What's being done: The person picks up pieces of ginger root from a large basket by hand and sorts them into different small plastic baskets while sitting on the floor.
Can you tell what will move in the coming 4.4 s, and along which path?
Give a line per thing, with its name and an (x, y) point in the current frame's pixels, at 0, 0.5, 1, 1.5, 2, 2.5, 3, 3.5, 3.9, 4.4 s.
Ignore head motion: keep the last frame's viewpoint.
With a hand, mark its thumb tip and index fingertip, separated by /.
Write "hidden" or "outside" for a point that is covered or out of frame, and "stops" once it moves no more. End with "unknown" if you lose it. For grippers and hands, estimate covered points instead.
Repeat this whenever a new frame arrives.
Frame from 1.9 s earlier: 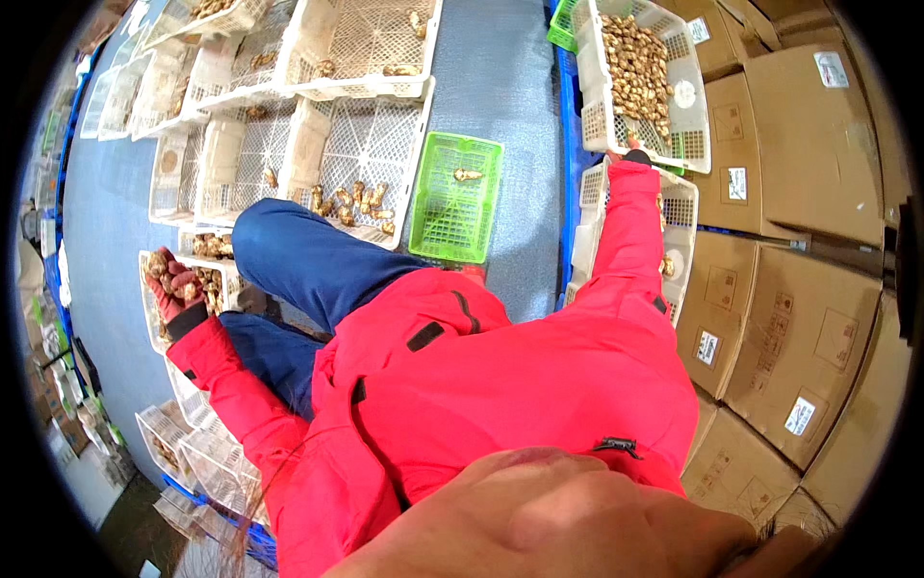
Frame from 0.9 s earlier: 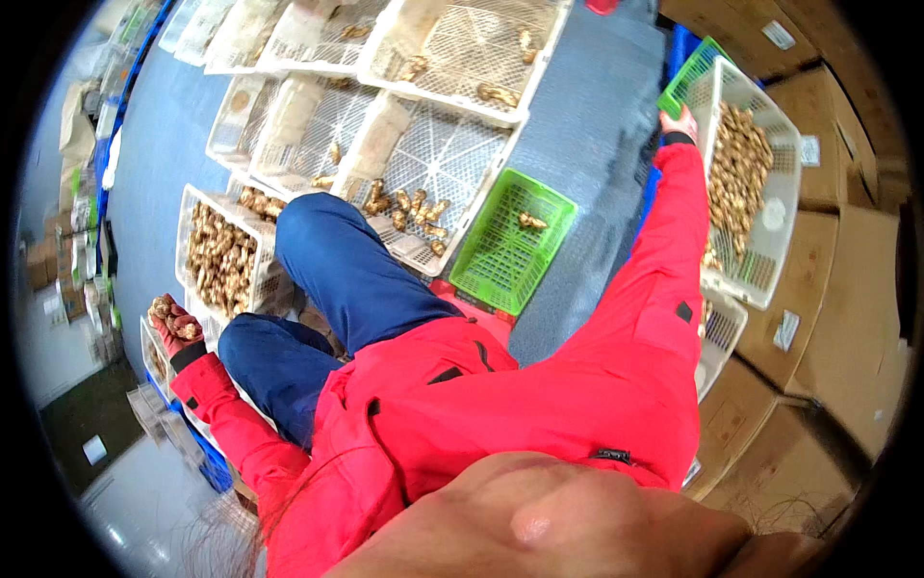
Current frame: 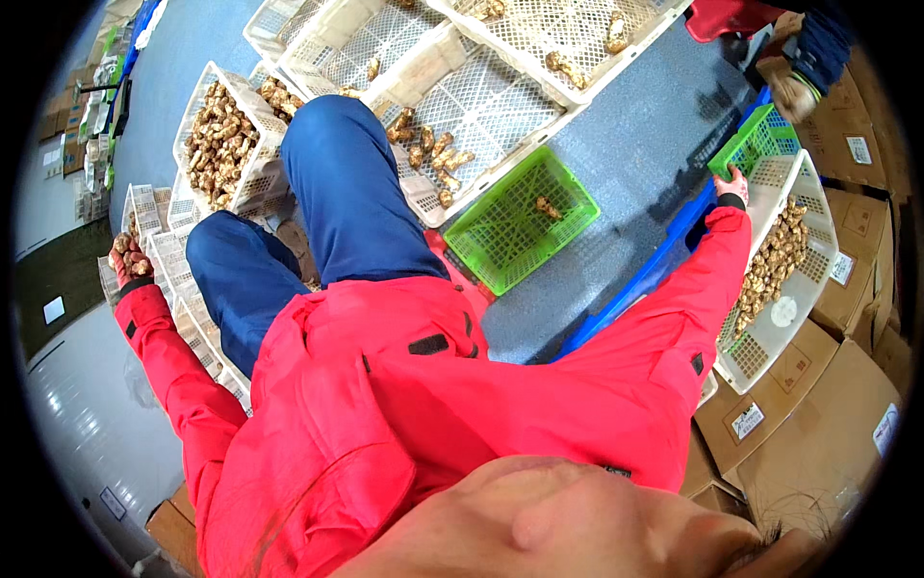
green plastic basket: (521, 221) (521, 221) (521, 221) (521, 221) (521, 221) (521, 221) (521, 221) (521, 221) (526, 243) (515, 253)
green plastic basket: (755, 143) (750, 141) (658, 166) (602, 243) (523, 283) (558, 307) (628, 216) (606, 200) stops
large ginger piece: (123, 244) (127, 255) (135, 215) (147, 195) (157, 184) (162, 178) (159, 183) (155, 191) (149, 190) (157, 181)
handful of ginger pieces: (139, 264) (142, 273) (151, 234) (172, 219) (178, 208) (184, 203) (178, 205) (174, 215) (169, 215) (176, 209)
left hand: (114, 254)/(122, 241) (116, 263)/(125, 250) (125, 228)/(136, 212) (141, 204)/(158, 181) (149, 195)/(167, 172) (152, 189)/(170, 165) (152, 194)/(171, 172) (145, 199)/(163, 179) (140, 199)/(159, 177) (146, 190)/(167, 169)
right hand: (716, 175)/(730, 164) (710, 177)/(722, 175) (706, 185)/(709, 182) (637, 223)/(645, 225) (501, 344)/(520, 344) (515, 343)/(531, 342) (622, 280)/(628, 280) (514, 281)/(509, 267) (530, 284)/(535, 285) (484, 251)/(496, 246)

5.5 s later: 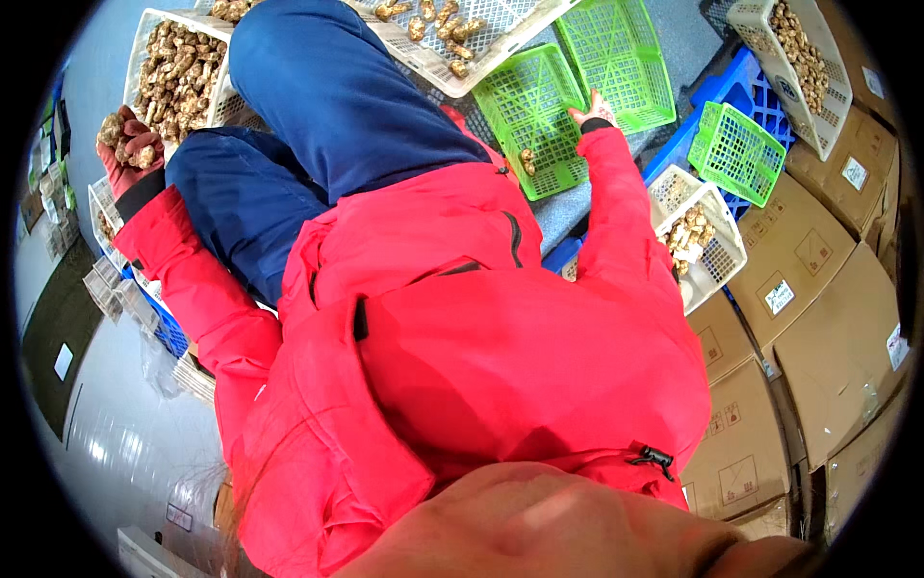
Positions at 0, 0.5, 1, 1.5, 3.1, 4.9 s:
large ginger piece: (111, 130) (116, 125) (114, 114) outside (544, 36) hidden
handful of ginger pieces: (140, 153) (142, 151) (140, 145) (389, 31) (159, 87) (142, 140)
small ginger piece: (527, 162) (527, 162) (527, 162) hidden (546, 173) hidden
left hand: (104, 147)/(122, 114) (104, 142)/(123, 111) (102, 145)/(125, 103) outside (131, 46)/(155, 19) (134, 158)/(132, 148)
right hand: (579, 109)/(595, 91) (595, 117)/(600, 106) (583, 103)/(585, 87) outside (542, 170)/(548, 165) (127, 140)/(131, 127)

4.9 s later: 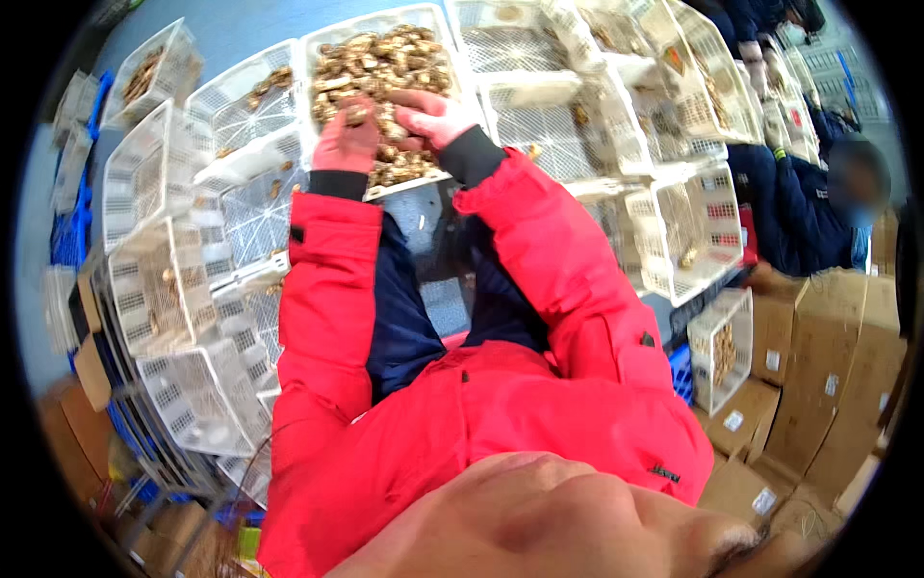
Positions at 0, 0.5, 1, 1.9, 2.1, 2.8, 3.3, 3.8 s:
handful of ginger pieces: (370, 116) (370, 94) (392, 105) hidden hidden hidden hidden hidden
left hand: (341, 112)/(351, 102) (335, 112)/(353, 102) (368, 95)/(386, 86) (375, 95)/(377, 89) (391, 94)/(405, 92) (353, 108)/(381, 102) (382, 103)/(393, 99) (326, 104)/(342, 99)
right hand: (403, 115)/(394, 99) (381, 102)/(373, 75) (448, 69)/(424, 62) (415, 105)/(413, 83) (425, 87)/(425, 62) (422, 87)/(411, 67) (404, 97)/(408, 63) (554, 103)/(544, 94)

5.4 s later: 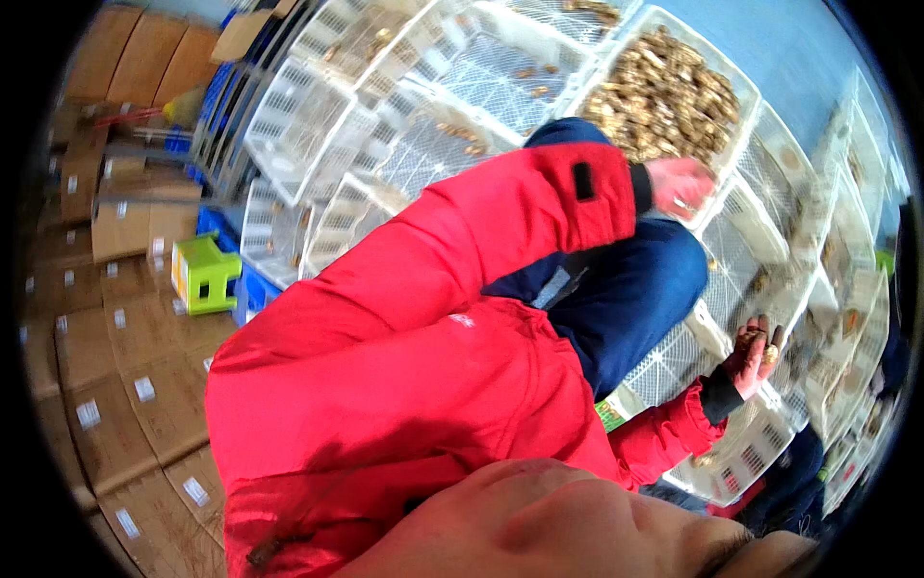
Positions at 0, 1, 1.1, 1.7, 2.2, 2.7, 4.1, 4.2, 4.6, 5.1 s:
handful of pale ginger pieces: (681, 204) (672, 184) (669, 181) (665, 150) (731, 266) (751, 227) (715, 343) (710, 337) (653, 416) hidden
left hand: (688, 218)/(705, 205) (685, 156)/(697, 171) (689, 155)/(697, 171) (694, 131)/(704, 149) (755, 243)/(756, 261) (729, 169)/(753, 189) (670, 129)/(684, 144) (668, 128)/(681, 142) (640, 97)/(654, 109) (671, 100)/(679, 108)
right hand: (756, 340)/(772, 324) (581, 489)/(579, 502) (552, 500)/(550, 516) (567, 491)/(565, 501) (737, 376)/(757, 360) (742, 228)/(770, 232) (720, 355)/(733, 340) (716, 347)/(728, 334) (661, 416)/(667, 415) (556, 510)/(539, 515)

